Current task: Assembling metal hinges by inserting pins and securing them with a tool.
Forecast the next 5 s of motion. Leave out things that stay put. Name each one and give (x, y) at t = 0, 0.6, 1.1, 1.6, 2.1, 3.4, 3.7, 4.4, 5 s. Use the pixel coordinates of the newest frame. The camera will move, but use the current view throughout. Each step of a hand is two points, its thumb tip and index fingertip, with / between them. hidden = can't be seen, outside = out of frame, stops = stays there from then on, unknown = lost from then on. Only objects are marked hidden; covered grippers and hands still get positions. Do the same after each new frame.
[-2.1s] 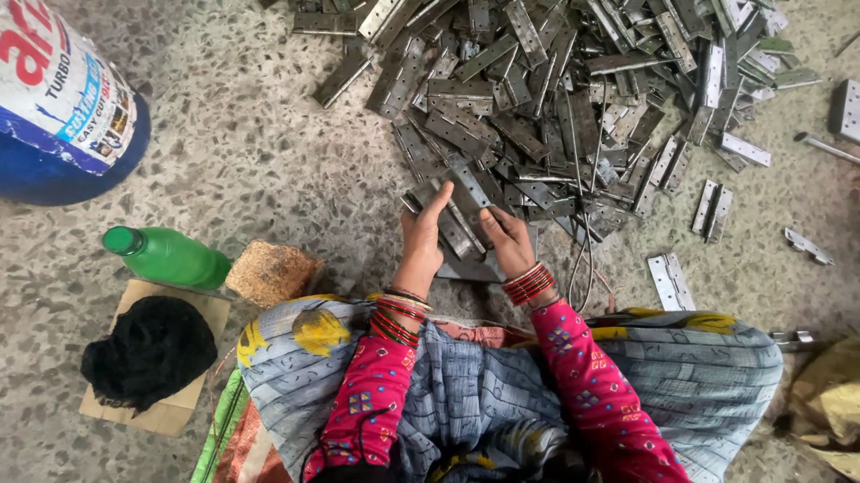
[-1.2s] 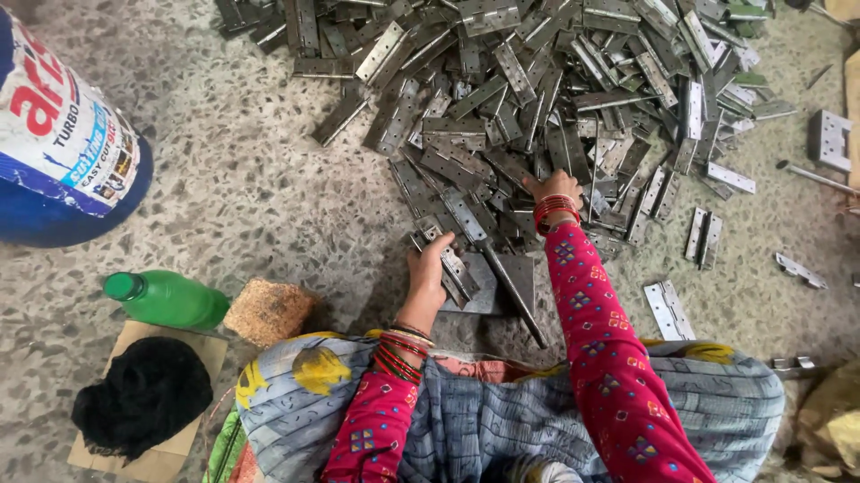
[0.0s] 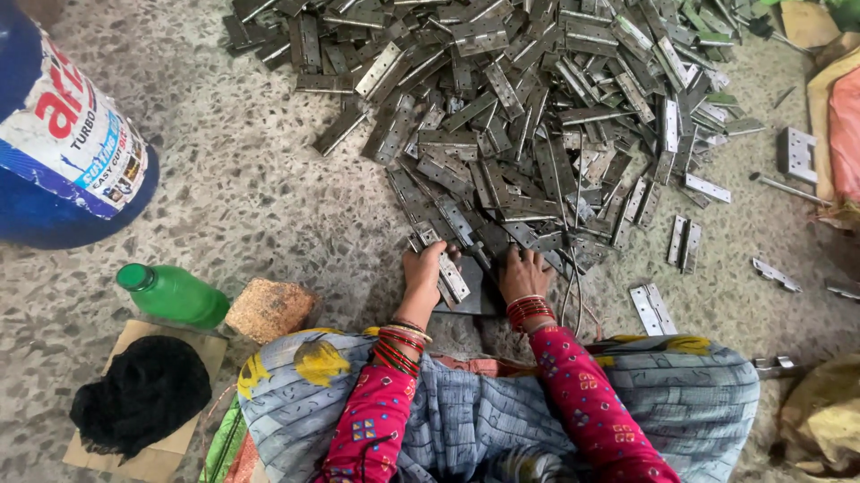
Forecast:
large steel bolt used as hammer: (485, 263) (485, 263) (485, 263) (485, 263) (485, 263) (485, 263) (485, 263) (488, 279) (603, 193)
stack of metal hinges: (441, 264) (451, 254) (439, 260) (432, 244) (422, 256) (418, 252) (411, 253) (441, 255) (498, 265)
left hand: (443, 240)/(443, 243) (450, 228)/(444, 226) (445, 239)/(439, 233) (424, 223)/(418, 219) (429, 237)/(420, 232) (418, 232)/(407, 229) (414, 228)/(405, 228) (455, 239)/(441, 231) (512, 273)/(497, 250)
right hand: (502, 268)/(515, 244) (491, 242)/(493, 239) (469, 202)/(486, 184) (479, 223)/(472, 228) (436, 194)/(457, 178) (453, 203)/(463, 183) (453, 188)/(463, 181) (502, 306)/(514, 290) (602, 242)/(590, 246)

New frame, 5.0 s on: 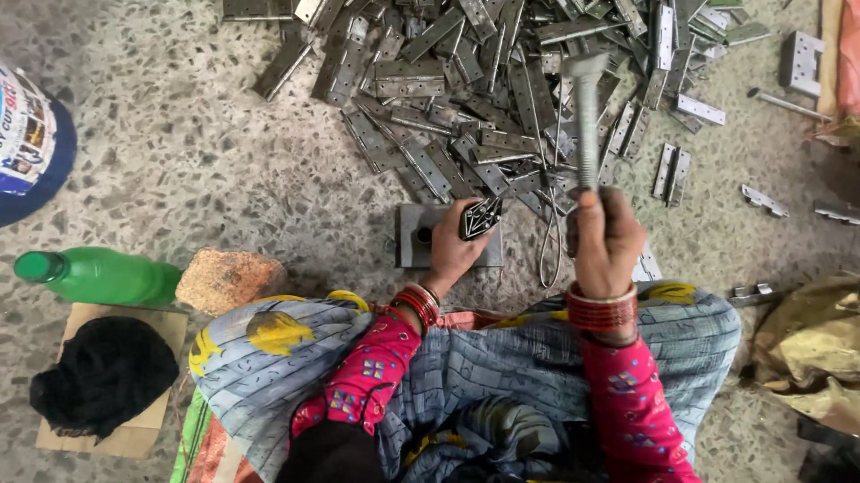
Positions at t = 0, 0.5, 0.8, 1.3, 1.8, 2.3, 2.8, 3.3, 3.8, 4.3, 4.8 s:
large steel bolt used as hammer: (587, 145) (503, 205) (480, 218) (493, 211) (497, 219) (479, 227) (484, 242) (492, 242) (486, 231) stops
stack of metal hinges: (480, 219) (470, 215) (466, 220) (467, 216) (462, 206) (428, 216) (370, 209) outside hidden hidden hidden
left hand: (495, 226)/(478, 202) (489, 223)/(471, 200) (483, 224)/(465, 203) (486, 223)/(468, 199) (481, 216)/(464, 200) (434, 196)/(417, 188) (342, 189)/(346, 181) outside (379, 161)/(384, 152) (431, 174)/(432, 170) (445, 179)/(436, 172)
right hand: (590, 196)/(577, 200) (520, 246)/(523, 248) (511, 246)/(517, 244) (510, 240)/(517, 244) (505, 238)/(512, 244) (486, 250)/(502, 249) (487, 244)/(504, 239) (493, 249)/(510, 244) (487, 253)/(499, 240) (480, 196)/(498, 188) (468, 191)/(473, 196)

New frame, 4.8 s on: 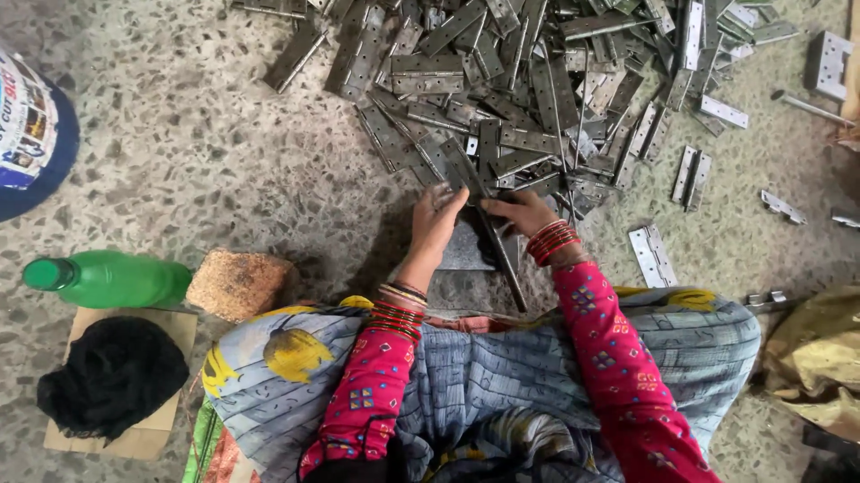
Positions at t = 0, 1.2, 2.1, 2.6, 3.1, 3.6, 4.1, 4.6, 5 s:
stack of metal hinges: (454, 174) (445, 210) (451, 212) (456, 209) (451, 214) (454, 215) (465, 222) (457, 218) (453, 219)
left hand: (464, 193)/(453, 184) (450, 185)/(460, 177) (459, 195)/(464, 180) (465, 195)/(460, 184) (457, 195)/(456, 188) (467, 197)/(461, 189) (480, 207)/(480, 195) (469, 205)/(456, 201) (468, 205)/(466, 200)
right hand: (487, 204)/(490, 207) (511, 186)/(519, 192) (525, 222)/(544, 215) (525, 219)/(540, 213) (513, 237)/(526, 214) (530, 205)/(540, 183) (518, 161)/(535, 131) (510, 186)/(531, 177) (522, 188)/(535, 183)

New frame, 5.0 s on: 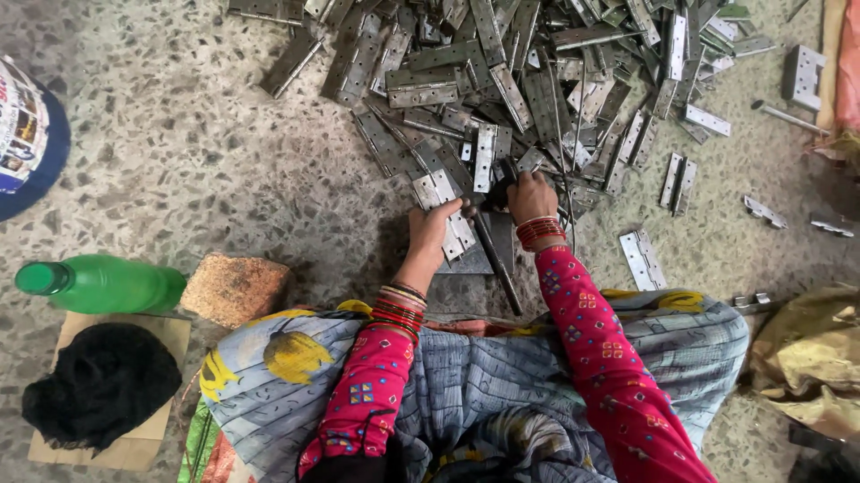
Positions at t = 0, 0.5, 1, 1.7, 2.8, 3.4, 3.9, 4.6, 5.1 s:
stack of metal hinges: (443, 215) (450, 215) (438, 217) (439, 213) (435, 209) (395, 208) (397, 208) (401, 217) (407, 202)
grey steel hinge: (490, 157) (490, 157) (490, 157) (490, 157) (469, 155) hidden hidden hidden hidden
left hand: (458, 202)/(456, 196) (458, 186)/(457, 189) (453, 202)/(452, 197) (450, 186)/(440, 180) (432, 179)/(420, 177) (396, 186)/(384, 184) (397, 184)/(384, 179) (402, 190)/(395, 188) (416, 178)/(419, 177)
right hand: (511, 186)/(524, 181) (473, 205)/(477, 208) (494, 186)/(535, 159) (516, 178)/(515, 161) (493, 154)/(495, 155) (433, 191)/(446, 181) (430, 181)/(449, 171) (429, 186)/(449, 170) (422, 216)/(430, 191)

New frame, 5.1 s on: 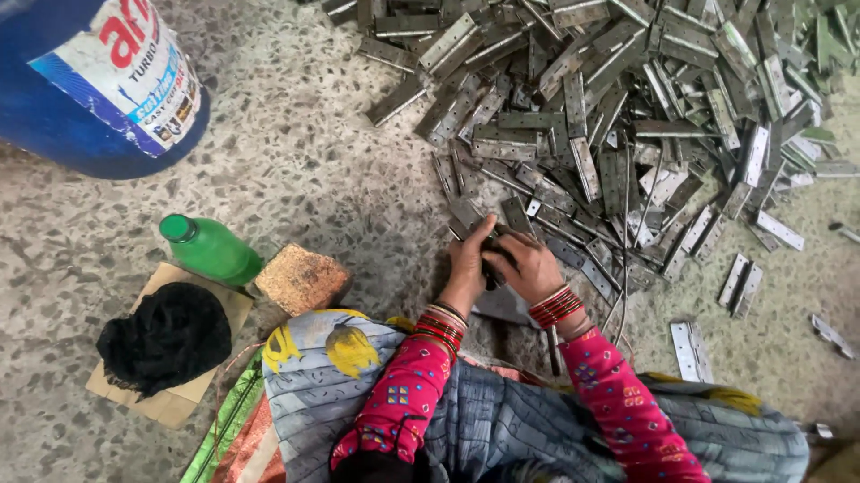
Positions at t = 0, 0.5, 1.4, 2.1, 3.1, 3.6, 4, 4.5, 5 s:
large steel bolt used as hammer: (552, 349) (535, 300) (693, 274) (570, 282) (683, 294) (758, 307) (615, 273) (589, 274) (561, 284)
stack of metal hinges: (477, 239) (508, 245) (551, 270) (550, 277) (560, 278) (563, 282) (563, 280) stops
left hand: (491, 219)/(491, 220) (529, 245)/(518, 230) (564, 284)/(552, 258) (560, 291)/(548, 262) (567, 293)/(561, 263) stops
right hand: (491, 254)/(503, 233) (529, 322)/(550, 312) (673, 309)/(663, 292) (585, 315)/(590, 305) (671, 331)/(651, 322) (734, 345)/(696, 322) (627, 315)/(613, 318) (602, 307)/(594, 316) (578, 312)/(584, 324)

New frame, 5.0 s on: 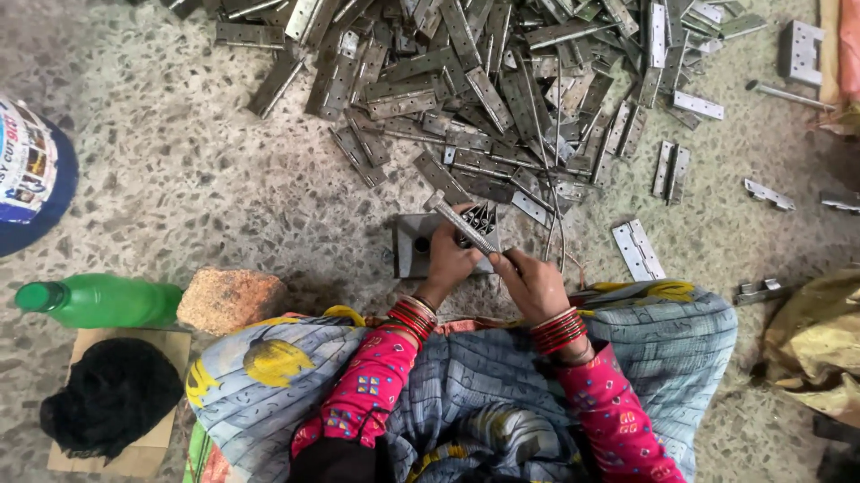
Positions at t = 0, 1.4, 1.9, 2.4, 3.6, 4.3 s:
large steel bolt used as hammer: (473, 235) (513, 207) (501, 244) (482, 251) (494, 287) (485, 248)
stack of metal hinges: (476, 224) (478, 224) (475, 224) (427, 226) (441, 233) (414, 226)
left hand: (486, 243)/(475, 208) (487, 240)/(476, 207) (485, 238)/(476, 208) (437, 219)/(420, 206) (448, 219)/(449, 208) (420, 210)/(414, 199)
right hand: (495, 259)/(506, 267) (527, 235)/(529, 247) (503, 248)/(517, 257) (481, 266)/(498, 264) (477, 257)/(490, 253) (473, 251)/(484, 243)

